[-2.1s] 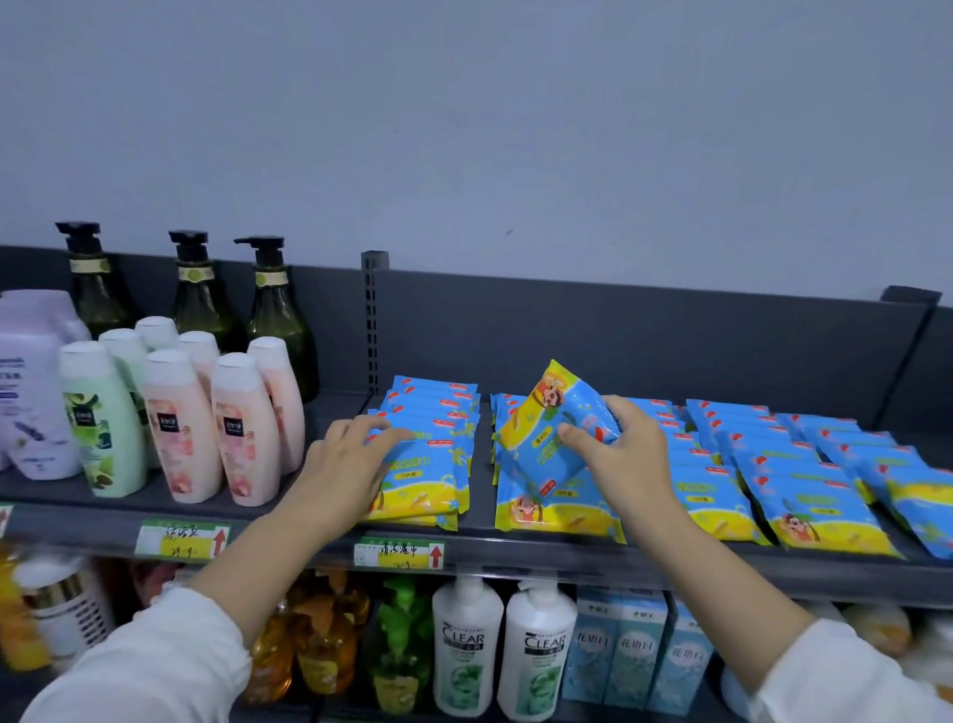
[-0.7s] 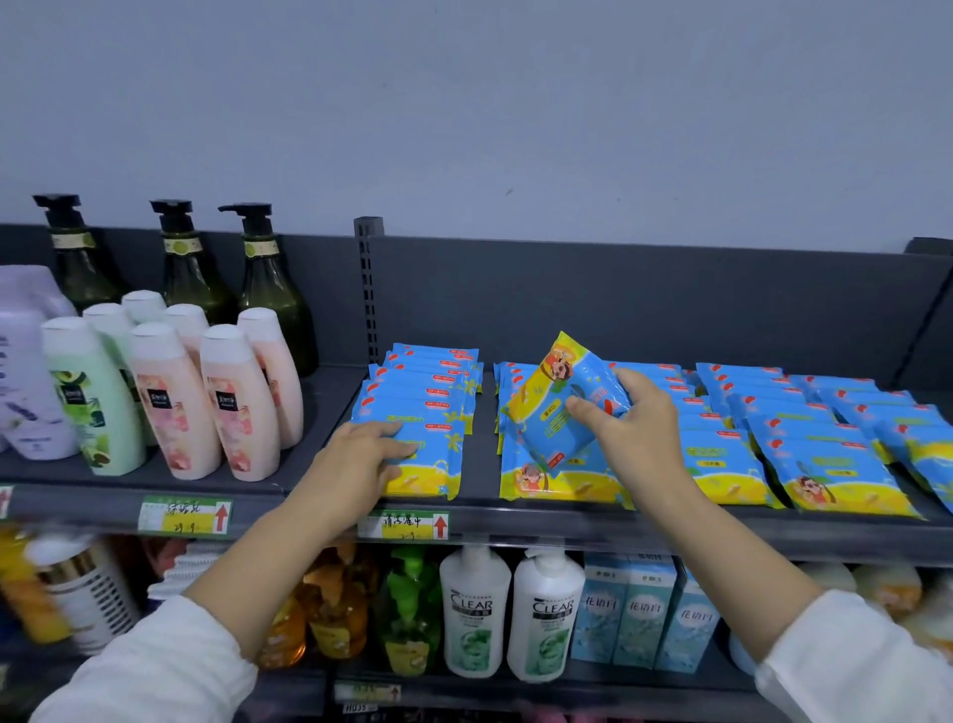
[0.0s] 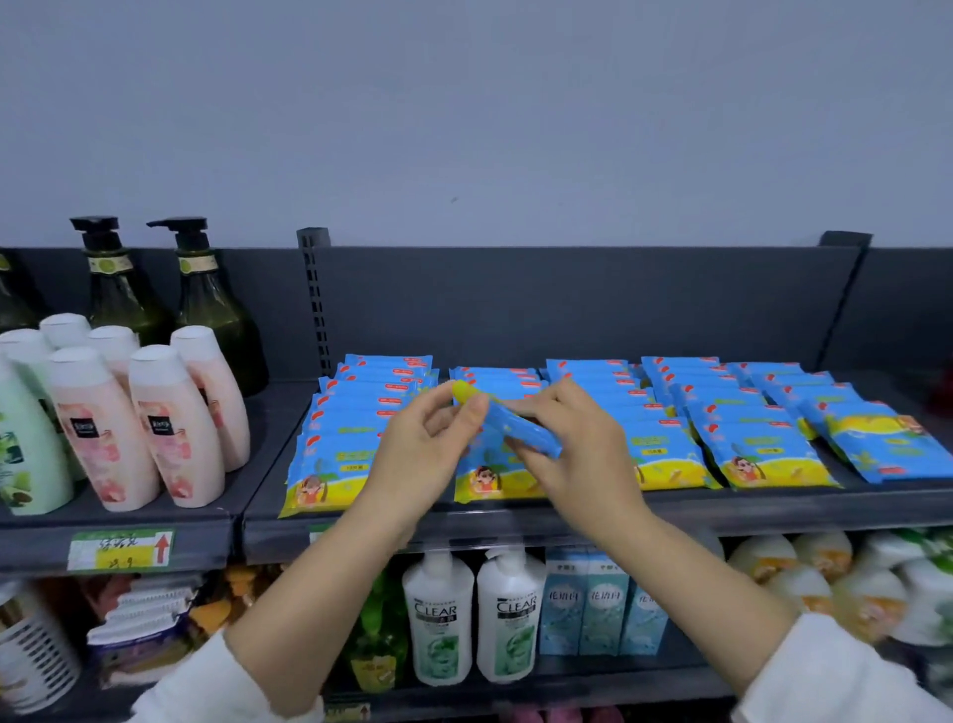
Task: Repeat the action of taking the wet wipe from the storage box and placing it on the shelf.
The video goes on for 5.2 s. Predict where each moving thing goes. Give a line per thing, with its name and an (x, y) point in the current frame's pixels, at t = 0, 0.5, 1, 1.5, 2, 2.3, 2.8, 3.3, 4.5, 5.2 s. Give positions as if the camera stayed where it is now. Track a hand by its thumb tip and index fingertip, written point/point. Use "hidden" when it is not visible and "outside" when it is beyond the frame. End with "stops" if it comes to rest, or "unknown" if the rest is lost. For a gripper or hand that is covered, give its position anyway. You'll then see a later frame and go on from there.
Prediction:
blue and yellow wet wipe pack: (506, 419) (503, 401) (526, 474) (512, 454) (516, 464) (530, 464) stops
blue and yellow wet wipe pack: (886, 443) (886, 443) (886, 443) (886, 443) (886, 443) (886, 443) (886, 443) (888, 444) (924, 410) (899, 457)
left hand: (489, 399)/(483, 388) (470, 401)/(463, 404) (516, 479)/(482, 458) (491, 457)/(474, 428) (500, 457)/(493, 411) (543, 457)/(555, 425) (726, 459)/(730, 430) (891, 451)/(860, 403) (880, 361)/(805, 340) (872, 434)/(831, 413)
right hand: (510, 438)/(495, 413) (538, 412)/(553, 354) (553, 454)/(573, 451) (538, 435)/(555, 430) (542, 459)/(553, 415) (594, 456)/(584, 438) (794, 450)/(785, 434) (907, 438)/(903, 402) (936, 400)/(908, 384) (903, 431)/(897, 407)

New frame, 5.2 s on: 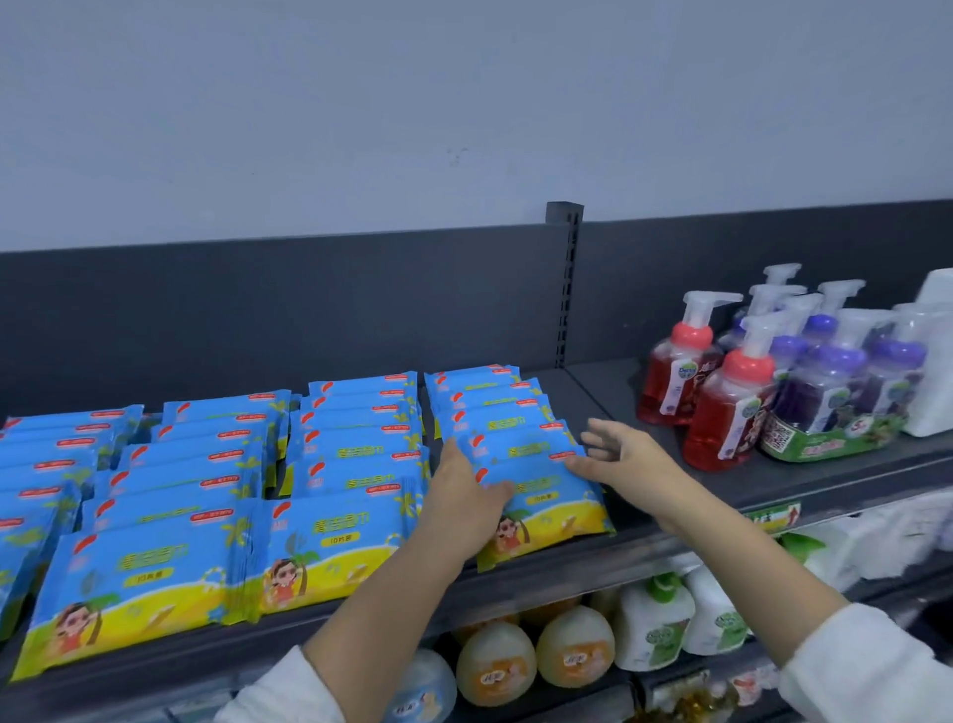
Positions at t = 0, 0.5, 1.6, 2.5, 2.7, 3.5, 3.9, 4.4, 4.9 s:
left hand: (511, 478)/(481, 449) (525, 462)/(485, 425) (483, 399)/(483, 405) (474, 392)/(473, 391) (467, 377)/(468, 381) (330, 482)/(309, 439) (337, 520)/(299, 453) (339, 539)/(303, 478) (347, 510)/(317, 464)
right hand: (561, 464)/(583, 422) (566, 447)/(575, 425) (540, 403)/(536, 394) (530, 390)/(516, 390) (527, 384)/(520, 366) (448, 449)/(443, 385) (387, 505)/(393, 441) (400, 517)/(411, 463) (402, 503)/(422, 461)

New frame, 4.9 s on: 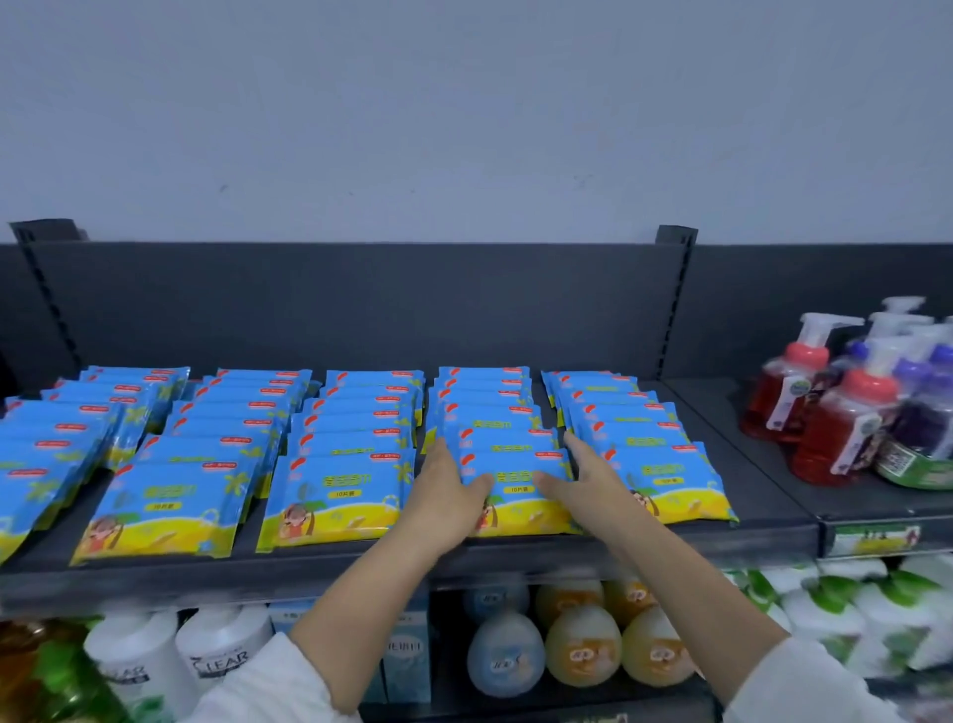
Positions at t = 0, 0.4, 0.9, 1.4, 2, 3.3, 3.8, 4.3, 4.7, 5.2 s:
left hand: (491, 466)/(462, 428) (479, 405)/(453, 400) (480, 406)/(468, 398) (483, 372)/(452, 372) (485, 376)/(463, 375) (279, 470)/(265, 413) (323, 470)/(322, 443) (348, 412)/(324, 410) (356, 412)/(340, 409) (363, 398)/(350, 393)
right hand: (536, 467)/(549, 437) (511, 418)/(537, 396) (515, 419)/(517, 391) (509, 383)/(534, 367) (503, 387)/(517, 378) (360, 462)/(369, 405) (364, 476)/(409, 429) (368, 417)/(410, 404) (381, 421)/(391, 412) (389, 400)/(420, 363)

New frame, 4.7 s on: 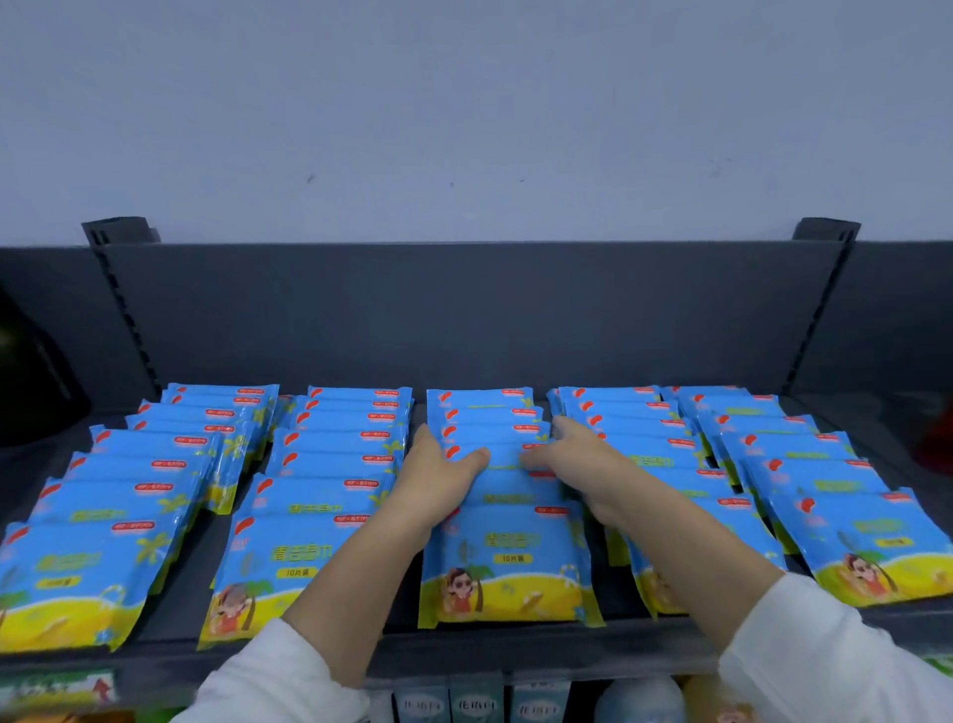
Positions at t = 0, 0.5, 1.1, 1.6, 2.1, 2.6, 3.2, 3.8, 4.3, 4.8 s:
blue and yellow wet wipe pack: (283, 571) (283, 571) (283, 571) (283, 571) (310, 570) (297, 569) stops
left hand: (486, 444)/(459, 437) (486, 425)/(464, 417) (461, 413)/(418, 344) (302, 535)/(263, 459) (284, 535)/(277, 483) (286, 479)/(284, 450) (309, 458)/(310, 431) (46, 522)/(45, 458) (69, 536)/(69, 494) (96, 423)/(76, 408)
right hand: (517, 456)/(524, 443) (513, 426)/(535, 379) (514, 412)/(527, 349) (384, 533)/(392, 447) (338, 562)/(372, 476) (325, 490)/(371, 434) (340, 463)/(353, 450) (118, 534)/(125, 475) (123, 551)/(166, 486) (159, 458)/(197, 429)

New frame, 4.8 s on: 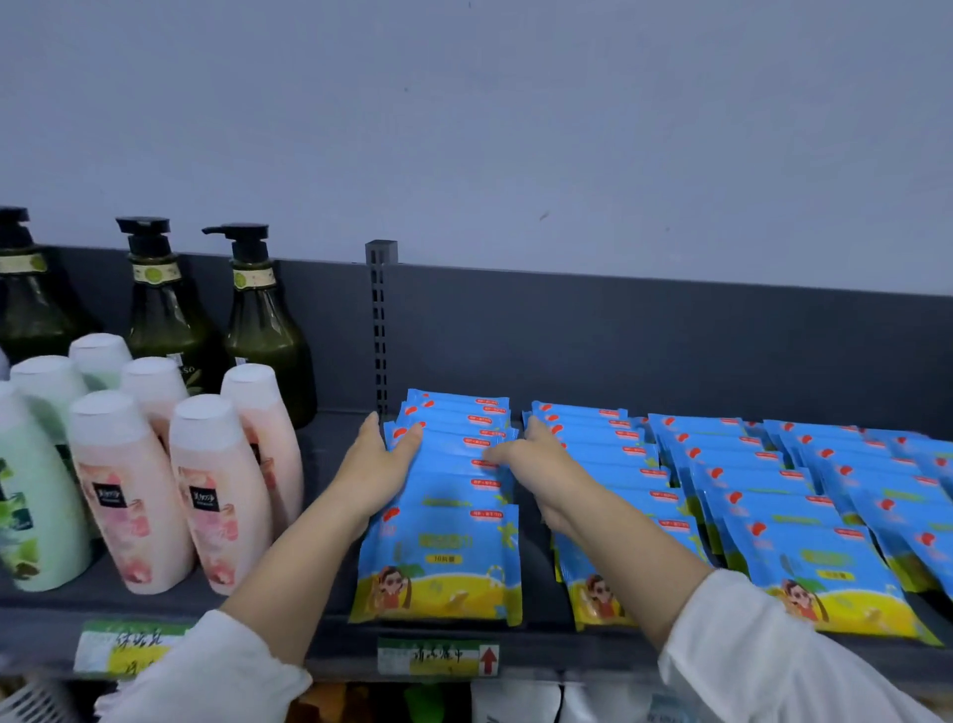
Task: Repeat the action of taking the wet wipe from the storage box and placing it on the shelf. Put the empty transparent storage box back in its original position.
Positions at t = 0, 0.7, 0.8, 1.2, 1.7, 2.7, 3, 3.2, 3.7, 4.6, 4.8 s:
left hand: (420, 420)/(372, 405) (421, 394)/(387, 395) (424, 398)/(400, 409) (424, 420)/(429, 419) (427, 412)/(425, 417) (552, 469)/(535, 436) (856, 518)/(819, 472) outside outside outside outside
right hand: (477, 455)/(490, 432) (482, 423)/(504, 405) (476, 421)/(499, 407) (475, 426)/(480, 416) (467, 424)/(479, 418) (705, 471)/(692, 415) outside outside unknown

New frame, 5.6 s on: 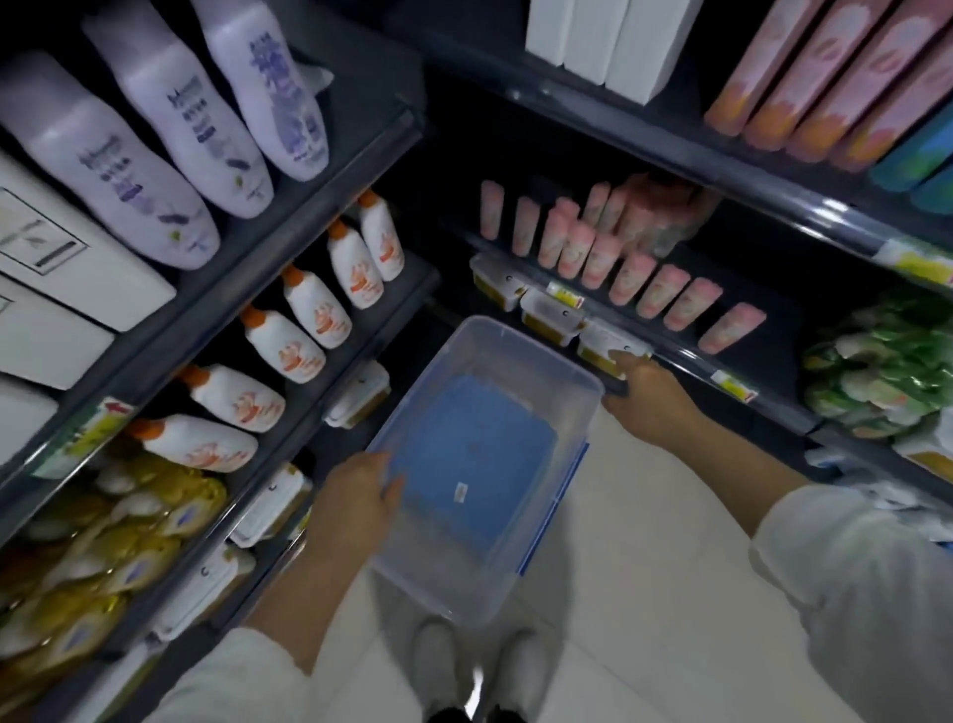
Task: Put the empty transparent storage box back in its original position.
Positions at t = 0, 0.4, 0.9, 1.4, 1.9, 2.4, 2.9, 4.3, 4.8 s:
transparent storage box with blue latches: (479, 467) (472, 465) (479, 469) (485, 475) (557, 446) (780, 398) outside hidden hidden
left hand: (398, 480)/(388, 465) (380, 506)/(345, 478) (377, 543)/(363, 546) (374, 534)/(373, 533) (411, 443)/(418, 446) (626, 288)/(623, 285) outside unknown
right hand: (603, 394)/(613, 347) (553, 384)/(566, 350) (549, 385)/(560, 348) (600, 399)/(598, 397) (750, 429)/(739, 421) outside outside unknown

